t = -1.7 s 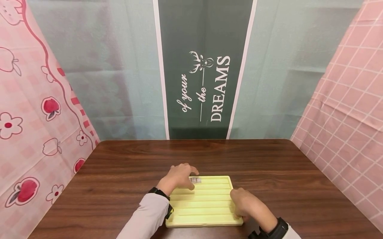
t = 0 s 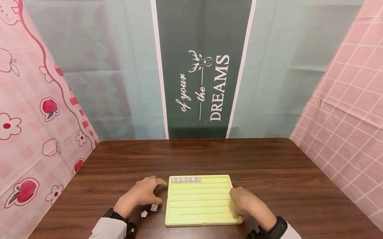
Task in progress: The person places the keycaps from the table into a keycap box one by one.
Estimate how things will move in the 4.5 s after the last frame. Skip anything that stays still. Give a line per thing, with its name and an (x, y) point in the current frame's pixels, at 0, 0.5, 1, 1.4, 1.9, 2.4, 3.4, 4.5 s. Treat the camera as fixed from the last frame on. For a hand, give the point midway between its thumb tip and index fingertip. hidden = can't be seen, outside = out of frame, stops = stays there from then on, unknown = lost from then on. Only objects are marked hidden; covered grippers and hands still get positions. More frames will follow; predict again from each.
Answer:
white keycap: (149, 198) (149, 198) (149, 198) (150, 198) hidden hidden (149, 186) (152, 185)
white keycap: (154, 208) (153, 209) (150, 209) (148, 208) (146, 208) stops
left hand: (167, 196) (162, 200) (157, 203) (153, 204) (154, 204) (153, 205) (154, 191) (154, 189)

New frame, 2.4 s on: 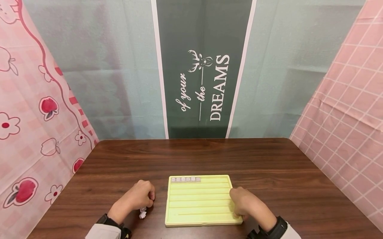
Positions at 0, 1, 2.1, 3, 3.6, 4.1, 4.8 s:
white keycap: hidden (149, 186) (152, 185) (153, 186) (158, 187) (160, 190) (162, 188)
left hand: (153, 204) (154, 190) (154, 189) (157, 191) (162, 192) (163, 195) (165, 193)

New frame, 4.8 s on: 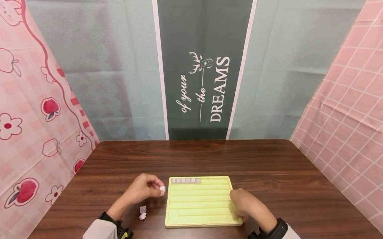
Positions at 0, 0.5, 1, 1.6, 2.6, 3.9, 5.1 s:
white keycap: (162, 189) (167, 184) (174, 183) (183, 180) (193, 177) (204, 178) (204, 180)
left hand: (166, 194) (170, 189) (177, 187) (186, 184) (196, 182) (209, 183) (209, 184)

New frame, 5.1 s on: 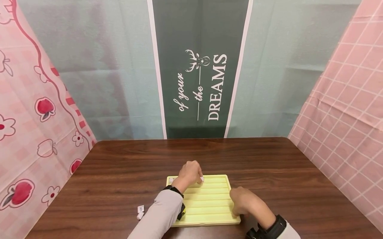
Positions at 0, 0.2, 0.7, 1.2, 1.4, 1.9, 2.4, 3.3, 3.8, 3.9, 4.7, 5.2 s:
left hand: (206, 183) (206, 182) (206, 183) (206, 182) (205, 183) (206, 182) (204, 178) (193, 179) (185, 185) (183, 186) (171, 196) (163, 204)

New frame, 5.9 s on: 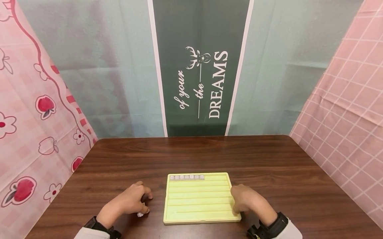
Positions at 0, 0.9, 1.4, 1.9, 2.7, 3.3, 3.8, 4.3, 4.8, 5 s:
white keycap: hidden hidden hidden (147, 198) (151, 183) (151, 179) (149, 180) (149, 183) (151, 183) (153, 184)
left hand: (151, 210) (148, 211) (149, 210) (151, 204) (153, 189) (155, 183) (153, 185) (153, 187) (156, 185) (157, 188)

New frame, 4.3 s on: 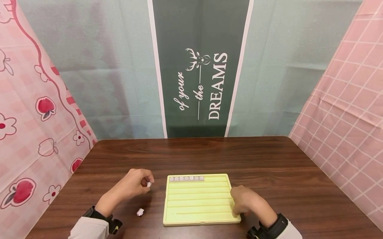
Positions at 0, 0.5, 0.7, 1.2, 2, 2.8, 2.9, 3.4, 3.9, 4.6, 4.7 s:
white keycap: (148, 184) (150, 184) (152, 185) (155, 184) (157, 178) (162, 183) (162, 183) (163, 181) (167, 177) (173, 173) (174, 173)
left hand: (153, 188) (156, 187) (156, 189) (157, 187) (162, 181) (166, 187) (166, 187) (167, 185) (170, 181) (176, 177) (177, 177)

